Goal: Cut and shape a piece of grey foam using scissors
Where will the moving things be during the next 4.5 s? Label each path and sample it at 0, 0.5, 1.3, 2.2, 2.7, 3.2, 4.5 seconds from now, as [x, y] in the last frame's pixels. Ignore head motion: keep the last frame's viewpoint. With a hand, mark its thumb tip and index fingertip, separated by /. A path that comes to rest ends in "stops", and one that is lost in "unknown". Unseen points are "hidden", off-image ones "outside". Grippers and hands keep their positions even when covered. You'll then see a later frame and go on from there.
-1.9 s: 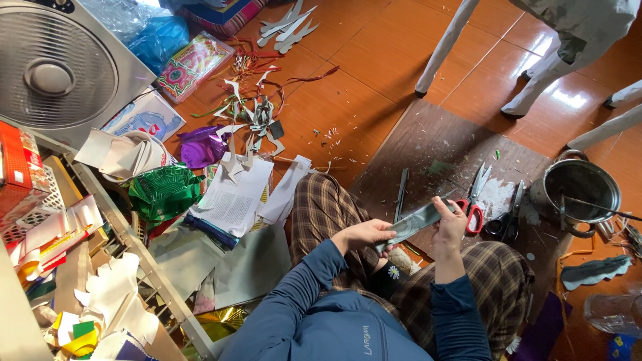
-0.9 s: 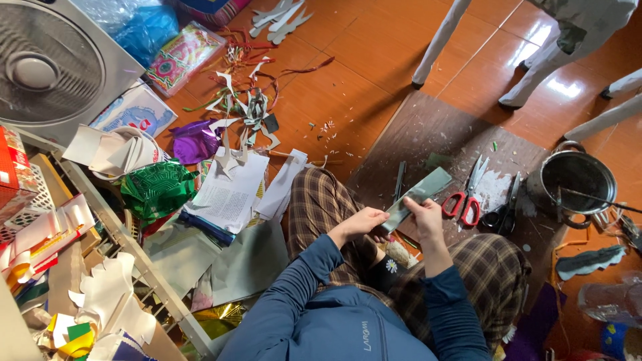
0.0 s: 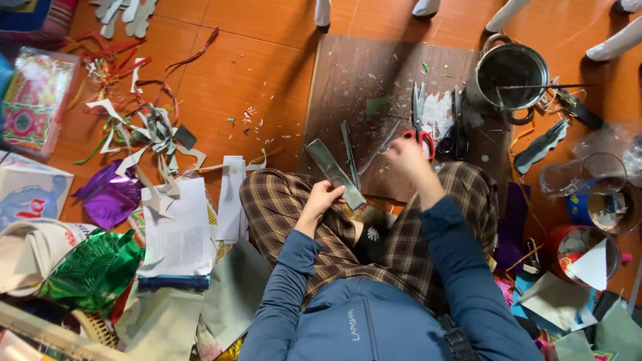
grey foam strip: [336, 174] [339, 169] [262, 179] [277, 144] [276, 141] [262, 113] [300, 106]
red-handled scissors: [417, 128] [405, 132] [315, 135] [326, 159] [328, 163] [318, 170] [317, 188]
left hand: [345, 187]/[343, 187] [351, 185]/[349, 182] [281, 182]/[269, 183] [303, 141]/[301, 154] [315, 137]/[301, 135] [307, 135]/[287, 131] [298, 159]/[297, 134]
right hand: [385, 153]/[389, 148] [400, 143]/[418, 133] [331, 134]/[333, 133] [319, 176]/[314, 160] [321, 179]/[316, 167] [320, 183]/[313, 172] [322, 183]/[315, 174]

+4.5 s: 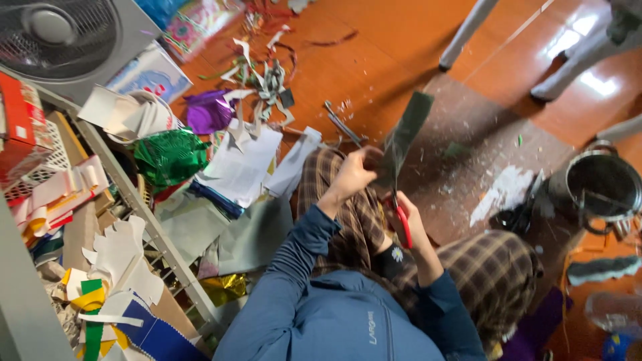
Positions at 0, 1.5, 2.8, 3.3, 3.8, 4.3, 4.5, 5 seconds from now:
grey foam strip: [403, 138] [384, 150] [384, 155] stops
left hand: [376, 179]/[388, 159] [396, 166]/[392, 166] stops

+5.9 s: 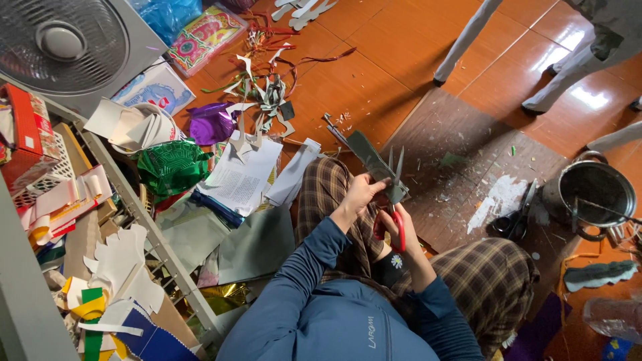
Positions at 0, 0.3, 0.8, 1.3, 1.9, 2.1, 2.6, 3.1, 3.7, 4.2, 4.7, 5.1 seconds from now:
grey foam strip: [376, 165] [379, 161] [391, 150] [408, 150] [417, 150] [414, 148] [404, 144] [407, 152] [400, 172] [399, 177] [402, 182] [393, 185]
red-handled scissors: [392, 204] [396, 203] [405, 199] [406, 201] [411, 197] [411, 196] [399, 204] [406, 201] [413, 215] [400, 200] stops
left hand: [389, 178]/[385, 177] [392, 181]/[390, 177] [408, 171]/[404, 170] [404, 162]/[406, 163] [404, 172]/[407, 168] [406, 172]/[406, 168] [405, 161]/[402, 162] [404, 171]/[403, 167] [403, 182]/[399, 180] [403, 170]/[397, 171] [406, 167]/[403, 166] [405, 181]/[398, 182]
right hand: [380, 215]/[379, 204] [382, 213]/[381, 205] [392, 210]/[391, 196] [395, 215]/[394, 203] [397, 206]/[401, 197] [399, 204]/[397, 198] [384, 207]/[386, 195] [393, 207]/[392, 199] [393, 211]/[394, 200] [388, 202]/[387, 206] [390, 206]/[393, 194] [390, 213]/[392, 200]

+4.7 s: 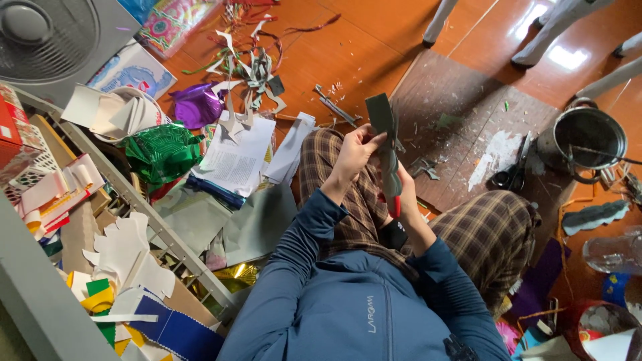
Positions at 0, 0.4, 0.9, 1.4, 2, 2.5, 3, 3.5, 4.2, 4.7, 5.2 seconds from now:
grey foam strip: [387, 150] [377, 155] [380, 157] [376, 156] [394, 171] [376, 169] [367, 180] [367, 186] [375, 191] [378, 195] [361, 178]
left hand: [389, 135]/[386, 134] [389, 150]/[382, 151] [383, 142]/[381, 152] [380, 129]/[374, 123] [387, 143]/[383, 145] [384, 137]/[383, 140] [386, 155]/[384, 159] [381, 156]/[377, 154] [382, 157]/[378, 153] [391, 159]/[386, 156] [385, 155]/[383, 154]
right hand: [378, 177]/[379, 164] [378, 184]/[379, 171] [379, 185]/[379, 170] [375, 183]/[375, 176] [377, 190]/[374, 176] [379, 201]/[378, 187] [379, 196]/[377, 186] [378, 202]/[376, 191] [378, 200]/[376, 185] [387, 194]/[381, 177] [382, 192]/[382, 181]

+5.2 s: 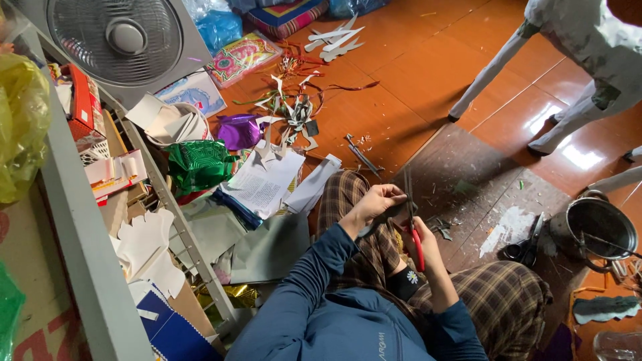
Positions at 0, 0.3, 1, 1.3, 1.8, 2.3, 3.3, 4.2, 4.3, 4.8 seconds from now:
grey foam strip: [382, 217] [378, 214] [370, 219] [369, 218] [362, 212] [320, 160] [409, 323] [431, 326] [432, 330] [423, 271]
red-handled scissors: [412, 223] [410, 225] [407, 226] [407, 223] [434, 218] [489, 257] [536, 307] stops
small grey foam scraps: [439, 227] [439, 227] [439, 227] [439, 227] [439, 227] [439, 227] [437, 252] hidden hidden hidden
left hand: [408, 199]/[406, 198] [402, 203]/[401, 200] [398, 205]/[395, 205] [393, 204]/[393, 204] [385, 195]/[384, 196] [330, 145]/[327, 140] [416, 290]/[415, 289] [429, 293]/[425, 283] [431, 290]/[430, 286] [428, 279]/[420, 277]
right hand: [400, 233]/[402, 224] [405, 239]/[404, 229] [401, 239]/[398, 230] [404, 239]/[398, 230] [421, 232]/[420, 229] [478, 258]/[483, 259] [438, 291]/[437, 289] [338, 203]/[328, 181] [367, 225]/[362, 213] [424, 299]/[421, 303]

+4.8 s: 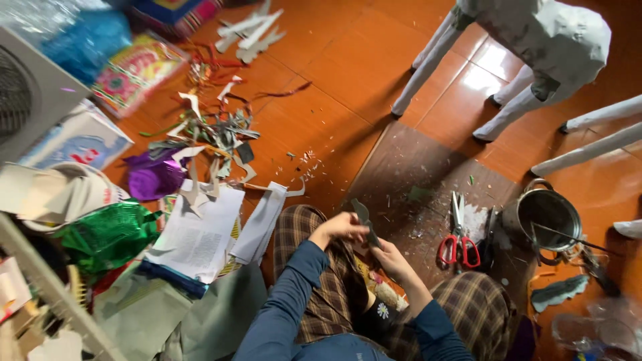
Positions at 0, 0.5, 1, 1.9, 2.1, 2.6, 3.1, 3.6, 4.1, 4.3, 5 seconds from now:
grey foam strip: [365, 225] [341, 201] [344, 204] [337, 170] [330, 171] [354, 198] [353, 193] [348, 193] [358, 197] [369, 208] [362, 216]
red-handled scissors: [457, 236] [438, 223] [438, 225] [389, 218] [370, 243] [365, 227] [367, 227] [364, 230] [358, 233] stops
left hand: [370, 231]/[364, 230] [344, 200]/[341, 199] [346, 201]/[342, 201] [338, 169]/[335, 169] [332, 173]/[330, 173] [360, 204]/[354, 201] [361, 199]/[355, 195] [344, 182]/[340, 182] [346, 191]/[340, 190] [354, 203]/[349, 201] [348, 204]/[344, 203]
right hand: [369, 249]/[367, 253] [439, 223]/[444, 221] [433, 228]/[445, 221] [385, 228]/[385, 214] [363, 243]/[362, 236] [349, 236]/[350, 226] [349, 240]/[346, 229] [351, 246]/[349, 236] [342, 243]/[343, 230] [348, 242]/[348, 231] [346, 243]/[347, 238]

